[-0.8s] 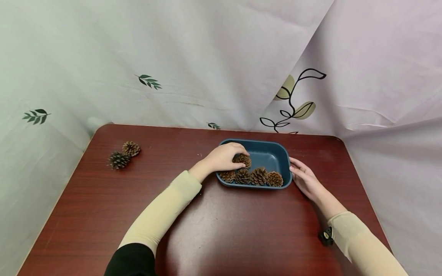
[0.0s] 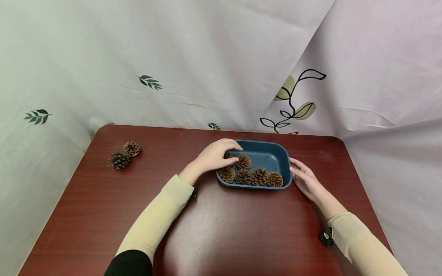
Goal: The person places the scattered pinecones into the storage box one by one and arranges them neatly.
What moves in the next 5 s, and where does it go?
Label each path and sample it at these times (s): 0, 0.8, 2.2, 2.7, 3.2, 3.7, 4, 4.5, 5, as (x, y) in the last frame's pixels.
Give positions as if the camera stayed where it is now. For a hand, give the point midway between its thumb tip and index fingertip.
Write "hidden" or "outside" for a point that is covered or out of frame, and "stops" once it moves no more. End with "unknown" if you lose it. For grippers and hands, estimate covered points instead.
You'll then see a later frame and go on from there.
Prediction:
left hand: (238, 155) (208, 149) (140, 156) (115, 161) (101, 162) (102, 164) (104, 164) (108, 162) (109, 160)

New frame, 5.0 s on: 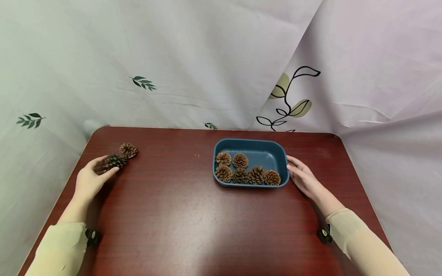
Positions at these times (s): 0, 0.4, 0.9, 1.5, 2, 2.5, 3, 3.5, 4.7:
dark greenish pinecone: (115, 162) (115, 162) (115, 158) (129, 153) (147, 149) (165, 148) (186, 144) (209, 143) (252, 144)
left hand: (105, 162) (105, 163) (106, 159) (120, 154) (140, 151) (158, 148) (180, 145) (203, 144) (250, 146)

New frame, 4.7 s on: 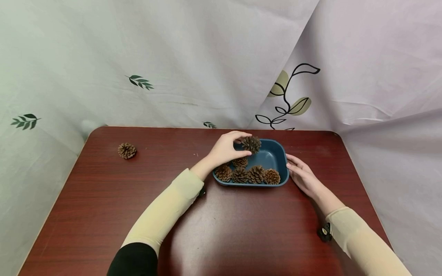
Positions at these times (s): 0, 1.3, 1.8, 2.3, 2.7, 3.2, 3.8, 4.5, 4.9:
dark greenish pinecone: (251, 143) (255, 158) stops
left hand: (250, 145) (257, 159) (257, 160) (256, 160) (254, 159) (237, 153) (206, 150) (172, 149) (150, 151)

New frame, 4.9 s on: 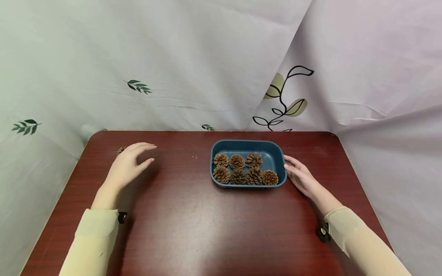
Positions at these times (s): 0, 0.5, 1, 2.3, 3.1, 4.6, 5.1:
brown pinecone: (122, 150) (122, 150) (122, 150) (126, 153) (132, 155) (185, 154) (198, 150)
left hand: (149, 154) (128, 154) (116, 151) (120, 152) (128, 153) (182, 153) (196, 149)

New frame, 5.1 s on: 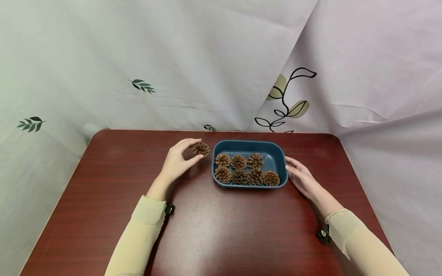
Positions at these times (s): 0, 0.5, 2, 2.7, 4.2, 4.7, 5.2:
brown pinecone: (200, 150) (224, 149) (266, 157) (272, 161) stops
left hand: (198, 148) (223, 149) (269, 159) (275, 162) (273, 163) (274, 162) (265, 159)

